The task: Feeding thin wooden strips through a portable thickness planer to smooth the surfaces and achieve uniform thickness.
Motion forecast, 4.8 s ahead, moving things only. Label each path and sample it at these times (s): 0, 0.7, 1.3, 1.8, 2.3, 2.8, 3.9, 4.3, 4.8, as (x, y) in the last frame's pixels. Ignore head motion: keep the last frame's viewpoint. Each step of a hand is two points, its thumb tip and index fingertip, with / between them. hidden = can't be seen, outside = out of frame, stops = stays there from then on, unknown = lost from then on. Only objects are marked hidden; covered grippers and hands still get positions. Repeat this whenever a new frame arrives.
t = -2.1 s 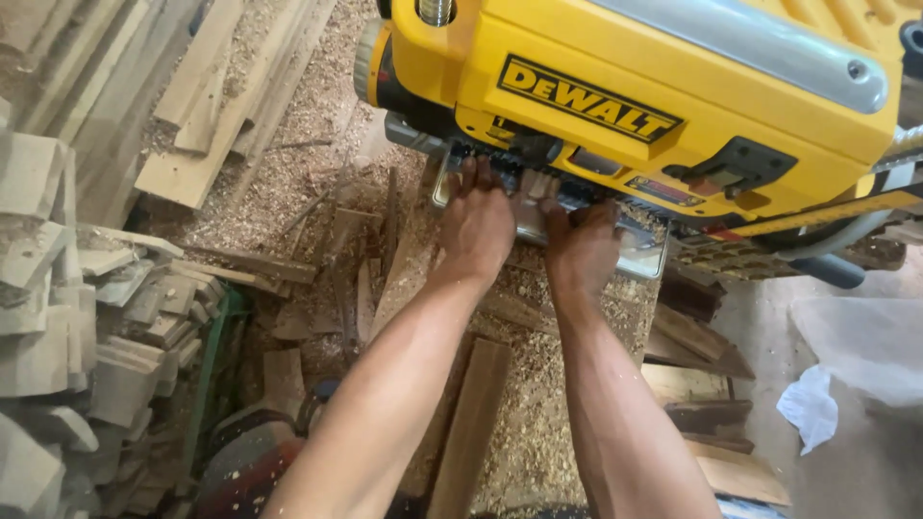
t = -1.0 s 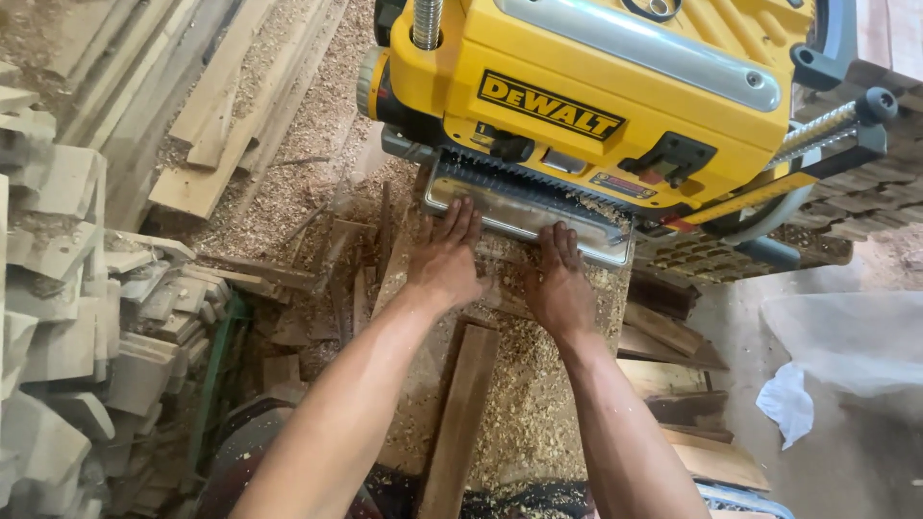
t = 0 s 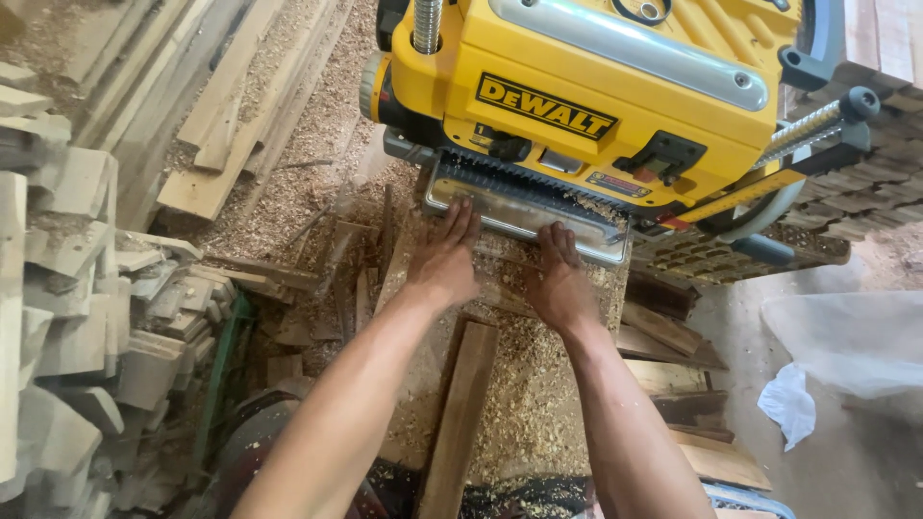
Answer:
light brown wooden strip: (460, 418) (485, 386) (540, 389) (539, 397) stops
dark reddish wooden strip: hidden (440, 500) (462, 416) (485, 468) (487, 466) (487, 345) (493, 263) (504, 231) (502, 213)
left hand: (478, 274)/(474, 214) (496, 389)/(498, 387) (469, 464)/(433, 406) (474, 436)/(492, 434) (486, 470)/(460, 412) (469, 418)/(464, 359) (474, 343)/(479, 302) (479, 294)/(491, 265) (489, 256)/(477, 209)
right hand: (525, 272)/(542, 229) (494, 462)/(494, 428) (539, 464)/(552, 427) (499, 508)/(500, 457) outside/(497, 460) (476, 401)/(489, 362) (482, 352)/(497, 303) (497, 299)/(508, 269) (507, 265)/(525, 231)

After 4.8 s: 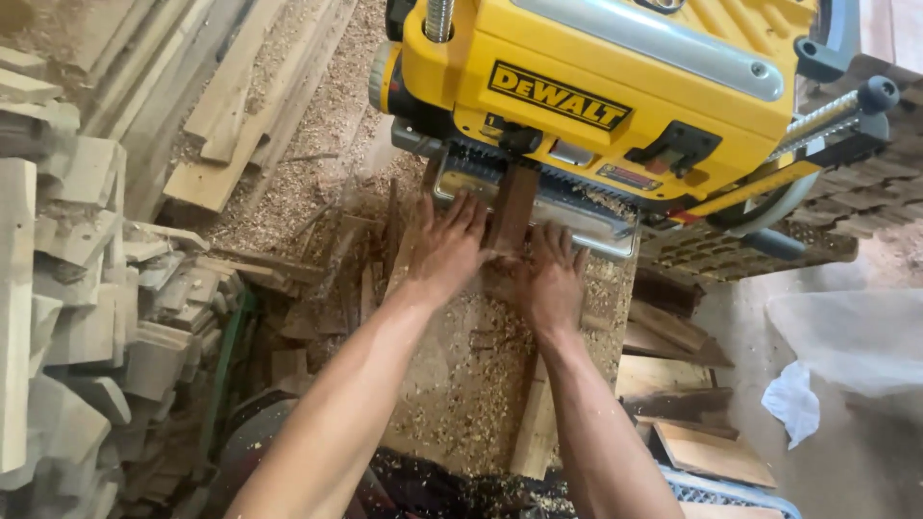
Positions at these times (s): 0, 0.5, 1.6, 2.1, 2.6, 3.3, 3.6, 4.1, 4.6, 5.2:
left hand: (497, 253)/(485, 205) (510, 210)/(479, 192) (488, 269)/(476, 199) (489, 270)/(475, 198) (490, 271)/(475, 199) (490, 271)/(477, 199) (490, 271)/(477, 199) (488, 268)/(479, 192) (587, 349)/(577, 283) outside
right hand: (515, 262)/(533, 228) (526, 236)/(554, 213) (528, 254)/(558, 217) (530, 258)/(557, 217) (530, 256)/(557, 217) (531, 259)/(558, 216) (530, 261)/(557, 221) (535, 283)/(558, 251) (593, 434)/(620, 411) outside

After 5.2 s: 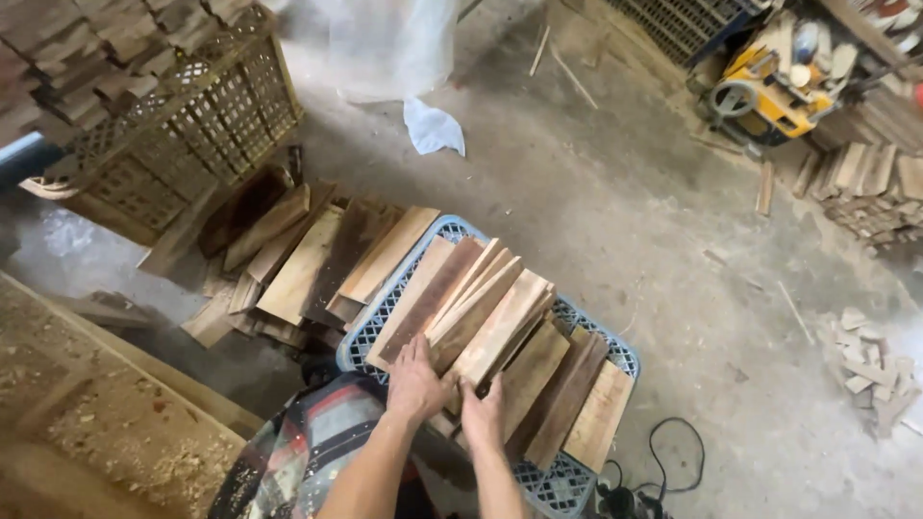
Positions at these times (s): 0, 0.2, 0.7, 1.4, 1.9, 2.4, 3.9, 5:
bundle of thin wooden strips: (490, 326) (499, 322) (507, 337) (511, 340) (509, 343) (477, 312) (163, 455) (188, 458)
left hand: (454, 371)/(419, 334) (465, 359)/(434, 357) (477, 392)/(449, 373) (489, 405)/(457, 364) (473, 415)/(461, 395) (447, 409)/(418, 381) outside outside
right hand: (465, 378)/(501, 373) (466, 368)/(480, 379) (488, 390)/(522, 399) (493, 404)/(546, 386) (488, 396)/(541, 386) (460, 387)/(514, 359) outside outside

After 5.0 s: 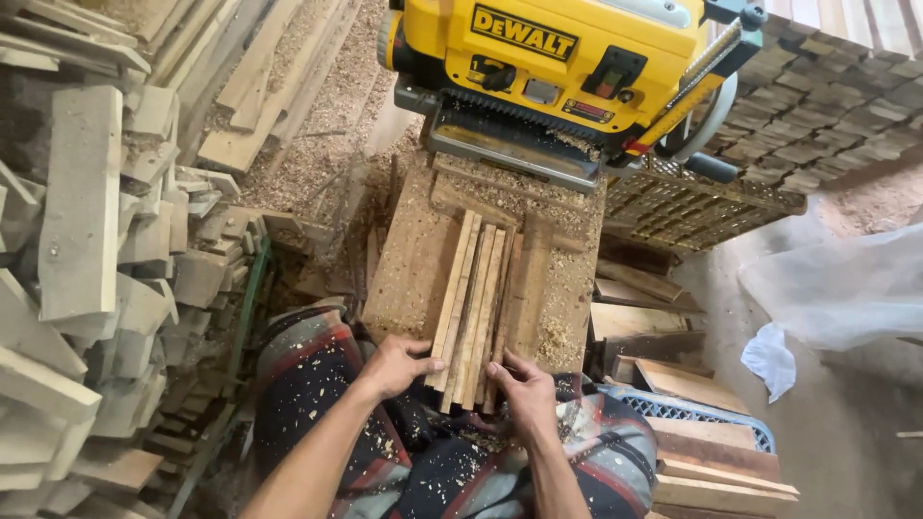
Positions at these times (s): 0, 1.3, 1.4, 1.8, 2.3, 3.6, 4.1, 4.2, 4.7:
tan wooden strip: hidden (480, 180) (481, 176) (480, 153) (487, 140) (491, 111) hidden hidden hidden
left hand: (445, 364)/(436, 345) (461, 270)/(462, 220) (461, 257)/(467, 216) (454, 209)/(470, 182) (472, 179)/(459, 141) (466, 182)/(462, 148) stops
right hand: (492, 368)/(503, 352) (464, 263)/(475, 232) (462, 254)/(476, 222) (464, 220)/(477, 191) (478, 184)/(508, 155) (497, 173)/(517, 148) stops

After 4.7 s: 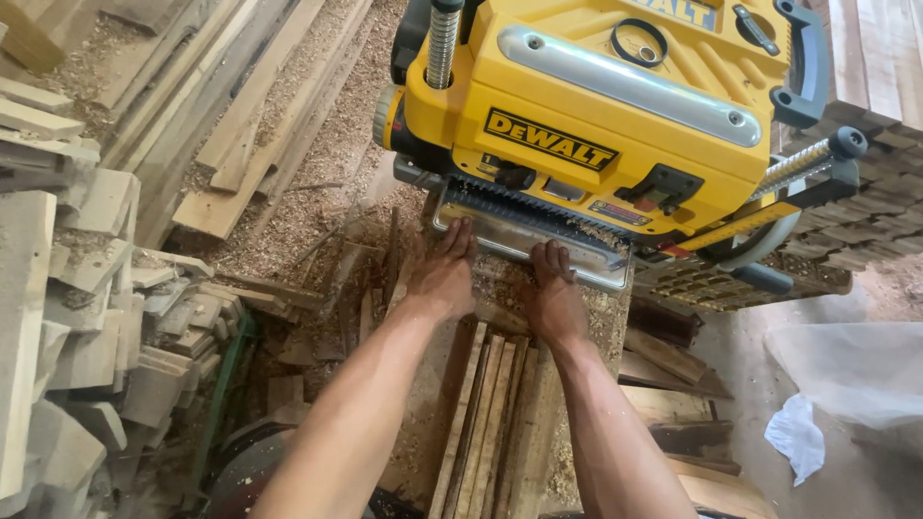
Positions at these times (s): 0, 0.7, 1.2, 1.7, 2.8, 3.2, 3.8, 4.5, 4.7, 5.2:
mottled brown wooden strip: hidden hidden (442, 430) (459, 420) (498, 317) (503, 275) (517, 230) (519, 220) (519, 211) hidden
left hand: (475, 292)/(472, 239) (475, 293)/(471, 240) (451, 412)/(438, 404) (445, 404)/(454, 383) (470, 454)/(482, 369) (473, 352)/(485, 314) (500, 251)/(487, 225) (501, 235)/(491, 227) (501, 227)/(486, 219) (512, 203)/(488, 205)
right hand: (518, 285)/(535, 246) (516, 292)/(536, 249) (504, 393)/(512, 359) (458, 510)/(481, 446) (487, 418)/(512, 377) (487, 349)/(508, 324) (510, 268)/(545, 253) (523, 242)/(549, 249) (523, 234)/(556, 244) (524, 250)/(535, 230)

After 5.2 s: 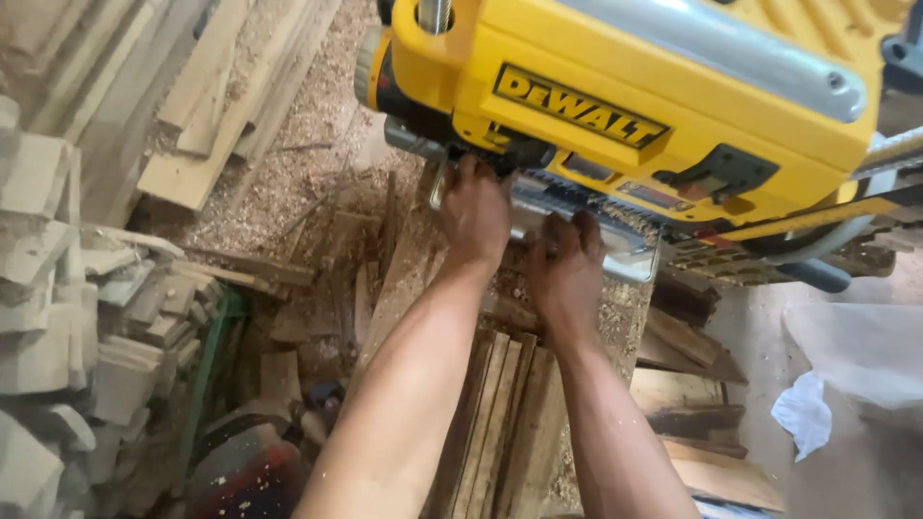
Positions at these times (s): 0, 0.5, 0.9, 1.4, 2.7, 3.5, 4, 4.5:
two-tone brown wooden strip: hidden hidden hidden hidden (446, 444) (503, 370) (495, 368) (507, 310)
left hand: (521, 181)/(493, 181) (517, 235)/(514, 183) (524, 226)/(502, 174) (502, 374)/(478, 345) (458, 438)/(454, 422) outside/(484, 400) (455, 495)/(482, 397) (462, 431)/(490, 361)
right hand: (533, 238)/(546, 214) (554, 244)/(534, 196) (530, 249)/(547, 190) (549, 306)/(548, 251) (523, 432)/(522, 391) (496, 416)/(523, 356) (476, 511)/(504, 414) (472, 426)/(502, 352)

